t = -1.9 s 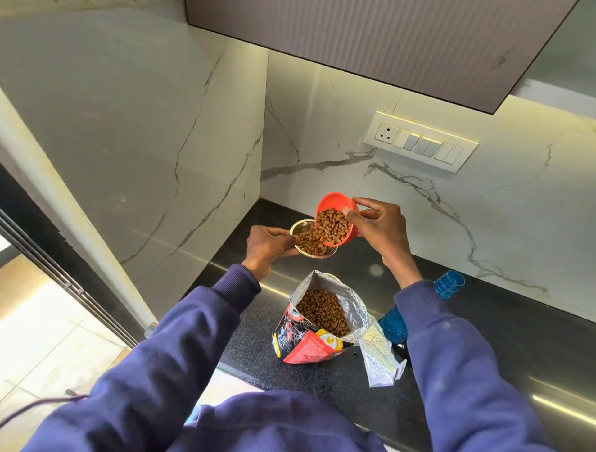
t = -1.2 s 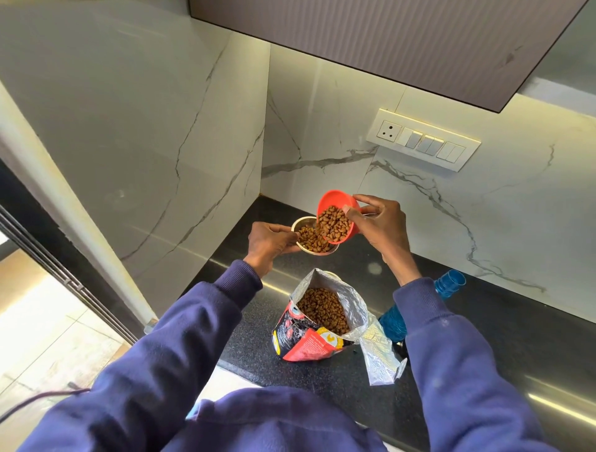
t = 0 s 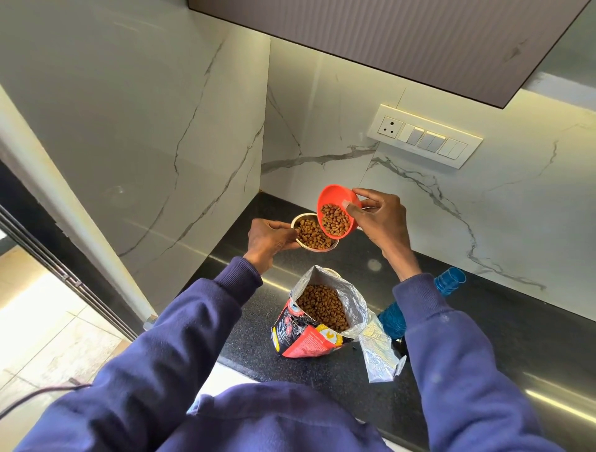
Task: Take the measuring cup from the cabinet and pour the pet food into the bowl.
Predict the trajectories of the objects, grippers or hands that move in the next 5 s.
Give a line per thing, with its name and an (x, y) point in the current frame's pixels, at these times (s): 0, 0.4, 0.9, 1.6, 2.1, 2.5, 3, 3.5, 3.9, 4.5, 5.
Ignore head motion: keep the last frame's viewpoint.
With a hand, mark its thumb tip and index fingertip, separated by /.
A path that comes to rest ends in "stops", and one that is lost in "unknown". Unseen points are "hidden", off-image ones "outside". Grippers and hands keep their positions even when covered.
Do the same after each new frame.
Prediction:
red plastic cup: (338, 212) (336, 212) (335, 211) (342, 213) (347, 240) (350, 267) (344, 280) (342, 285) (345, 280) (369, 273) outside
small steel pet bowl: (314, 233) (314, 233) (315, 233) (307, 232) (288, 251) (283, 269) stops
left hand: (297, 236)/(294, 232) (297, 236)/(295, 233) (297, 235)/(295, 232) (291, 236)/(289, 233) (275, 258)/(272, 254) (273, 279)/(268, 274) (266, 276)/(258, 270) (270, 275)/(269, 273) (295, 295)/(295, 291) (304, 262)/(306, 252) (480, 67)/(477, 45)
right hand: (345, 204)/(358, 187) (343, 205)/(356, 186) (342, 205)/(354, 186) (359, 209)/(363, 206) (367, 244)/(367, 244) (372, 270)/(368, 266) (360, 283)/(365, 265) (348, 290)/(360, 266) (344, 303)/(357, 270) (397, 277)/(401, 267) outside

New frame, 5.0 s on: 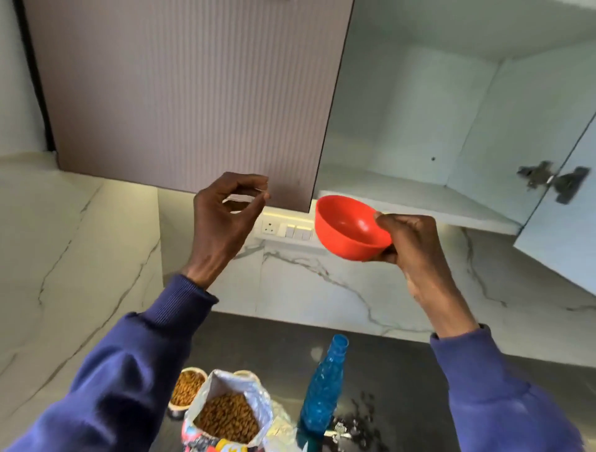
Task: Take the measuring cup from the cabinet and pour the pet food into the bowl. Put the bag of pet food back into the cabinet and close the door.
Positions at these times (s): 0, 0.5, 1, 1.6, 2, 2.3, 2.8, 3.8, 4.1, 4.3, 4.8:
red plastic cup: (352, 228) (359, 162) (339, 156) (331, 159) hidden hidden hidden hidden hidden hidden hidden
red and black pet food bag: (228, 419) (228, 419) (228, 419) (228, 419) (229, 428) (225, 431) (223, 449) (225, 434) (229, 441) stops
left hand: (266, 195)/(261, 183) (305, 192)/(299, 164) (303, 187)/(295, 155) (241, 276)/(242, 272) (201, 420)/(197, 434) (195, 429)/(196, 424) (204, 422)/(200, 412) (202, 407)/(206, 390) (205, 420)/(219, 413) (187, 418)/(206, 389) (219, 401)/(219, 389)
right hand: (376, 221)/(370, 234) (382, 148)/(386, 154) (356, 155)/(361, 151) (323, 257)/(315, 249) (272, 391)/(283, 406) (252, 405)/(261, 414) (261, 439)/(259, 433) (251, 443)/(254, 399) (269, 431)/(257, 423) (265, 448)/(261, 451) (240, 425)/(273, 393)

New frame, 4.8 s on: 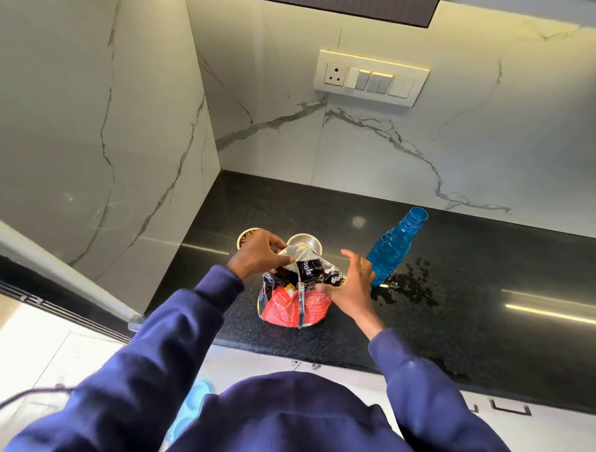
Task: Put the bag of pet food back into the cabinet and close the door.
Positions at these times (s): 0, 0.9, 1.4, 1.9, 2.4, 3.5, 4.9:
red and black pet food bag: (298, 289) (295, 292) (296, 282) (296, 286) (297, 292) (298, 287) (304, 239)
left hand: (291, 260)/(288, 250) (287, 254)/(292, 250) (293, 253)/(287, 256) (280, 263)/(282, 252) (274, 274)/(283, 269) (276, 276)/(271, 280) (256, 217)/(265, 199)
right hand: (312, 281)/(339, 257) (335, 270)/(324, 267) (322, 266)/(319, 264) (320, 267)/(327, 257) (324, 278)/(321, 263) (315, 329)/(330, 271) (314, 251)/(330, 196)

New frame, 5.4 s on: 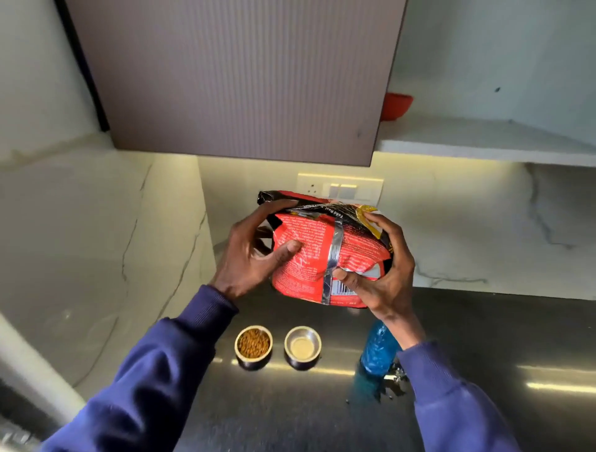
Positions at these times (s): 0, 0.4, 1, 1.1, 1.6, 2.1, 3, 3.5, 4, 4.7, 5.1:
red and black pet food bag: (328, 253) (438, 181) (537, 89) (529, 84) (510, 84) (493, 84) (497, 79) (497, 79) (497, 79) hidden hidden
left hand: (295, 238)/(290, 200) (345, 133)/(350, 114) (391, 147)/(379, 89) (390, 147)/(380, 91) (387, 143)/(379, 92) (378, 150)/(379, 93) (346, 153)/(379, 84) (414, 190)/(400, 125) (427, 204)/(426, 133) (360, 149)/(361, 43) (351, 135)/(344, 52)
right hand: (340, 265)/(368, 218) (452, 182)/(510, 140) (526, 73)/outside (507, 88)/(582, 55) unknown

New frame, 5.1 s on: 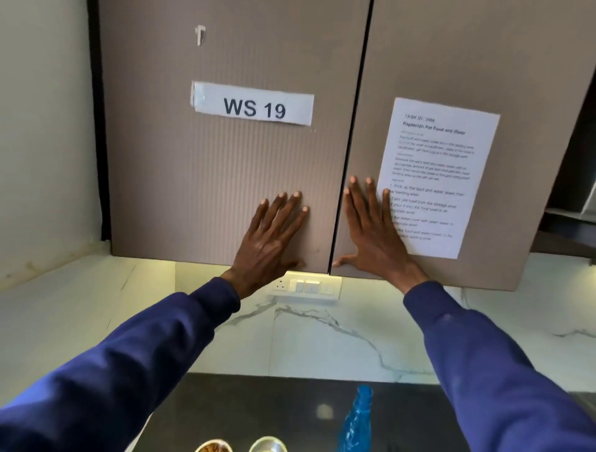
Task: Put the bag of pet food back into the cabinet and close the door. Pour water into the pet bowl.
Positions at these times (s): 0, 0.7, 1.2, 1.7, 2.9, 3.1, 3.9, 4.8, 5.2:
brown cabinet door with instruction sheet: (466, 130) (374, 255) stops
small steel pet bowl: (268, 445) (268, 445) outside outside (289, 423) stops
blue plastic water bottle: (357, 424) (357, 424) (351, 451) (350, 450) (374, 404) (375, 400) (373, 392) stops
left hand: (307, 259)/(300, 207) (265, 390)/(265, 380) outside outside (278, 430)/(276, 423) (278, 431)/(276, 424) (276, 432)/(274, 427) stops
right hand: (331, 268)/(352, 192) (352, 375)/(363, 356) (345, 396)/(350, 409) (345, 395)/(347, 408) (314, 410)/(317, 399) stops

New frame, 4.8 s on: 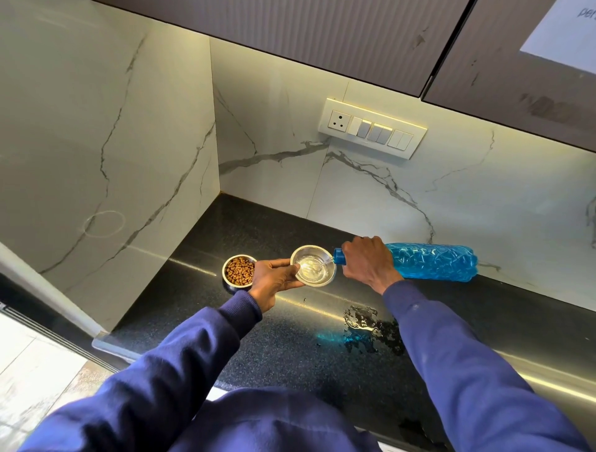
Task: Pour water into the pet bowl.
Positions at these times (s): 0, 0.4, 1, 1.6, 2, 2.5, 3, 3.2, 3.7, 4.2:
small steel pet bowl: (313, 266) (313, 266) (314, 268) (310, 274) (302, 286) (299, 291) stops
blue plastic water bottle: (415, 261) (414, 261) (411, 265) (383, 296) (384, 298) (385, 297) (386, 298) (387, 299) stops
left hand: (299, 270)/(298, 264) (298, 269)/(298, 264) (299, 271)/(299, 265) (296, 278)/(296, 274) (290, 293)/(289, 289) (288, 299)/(286, 296) (287, 299)/(285, 293) (279, 302)/(278, 296) (232, 297)/(231, 295) (228, 280)/(224, 278)
right hand: (342, 258)/(350, 249) (342, 259)/(350, 249) (340, 261)/(347, 252) (383, 255)/(382, 267) (399, 259)/(397, 270) (395, 257)/(396, 265) (382, 277)/(391, 277) (379, 288)/(394, 279) (359, 324)/(382, 325) (309, 302)/(311, 302)

